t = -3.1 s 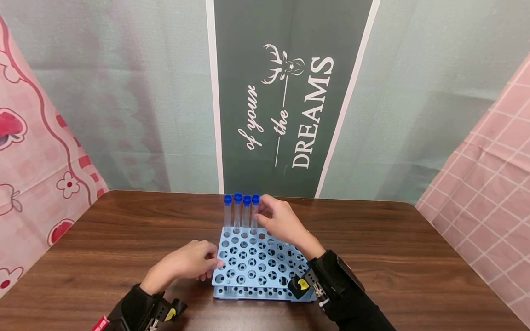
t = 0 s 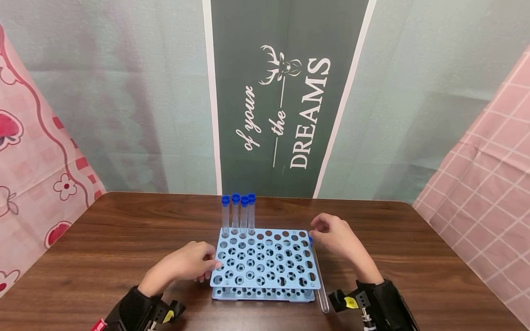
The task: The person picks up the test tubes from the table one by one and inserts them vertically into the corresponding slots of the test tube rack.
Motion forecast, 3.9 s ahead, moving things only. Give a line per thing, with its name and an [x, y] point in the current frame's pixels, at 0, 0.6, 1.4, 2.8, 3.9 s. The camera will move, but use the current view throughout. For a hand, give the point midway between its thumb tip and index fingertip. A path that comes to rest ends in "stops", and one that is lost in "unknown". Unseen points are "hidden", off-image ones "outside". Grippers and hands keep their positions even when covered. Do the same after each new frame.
clear test tube with blue cap: [318, 274] [318, 274] [318, 274] [320, 273] [323, 261]
right hand: [317, 232] [322, 244] [321, 256] [322, 259] [324, 247]

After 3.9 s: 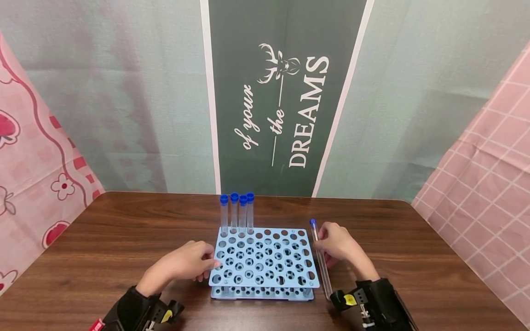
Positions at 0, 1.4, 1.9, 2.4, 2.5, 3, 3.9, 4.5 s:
clear test tube with blue cap: [321, 260] [319, 230] [320, 225] [320, 224] [320, 224] [320, 221] [304, 210] [284, 208]
right hand: [323, 246] [326, 224] [328, 220] [328, 219] [328, 219] [328, 217] [311, 205] [290, 204]

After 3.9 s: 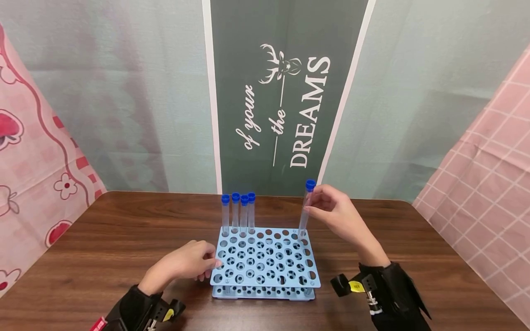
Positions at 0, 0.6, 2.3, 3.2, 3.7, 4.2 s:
clear test tube with blue cap: [306, 211] [285, 208] [264, 211] [262, 218] stops
right hand: [312, 205] [291, 204] [269, 210] [268, 222] stops

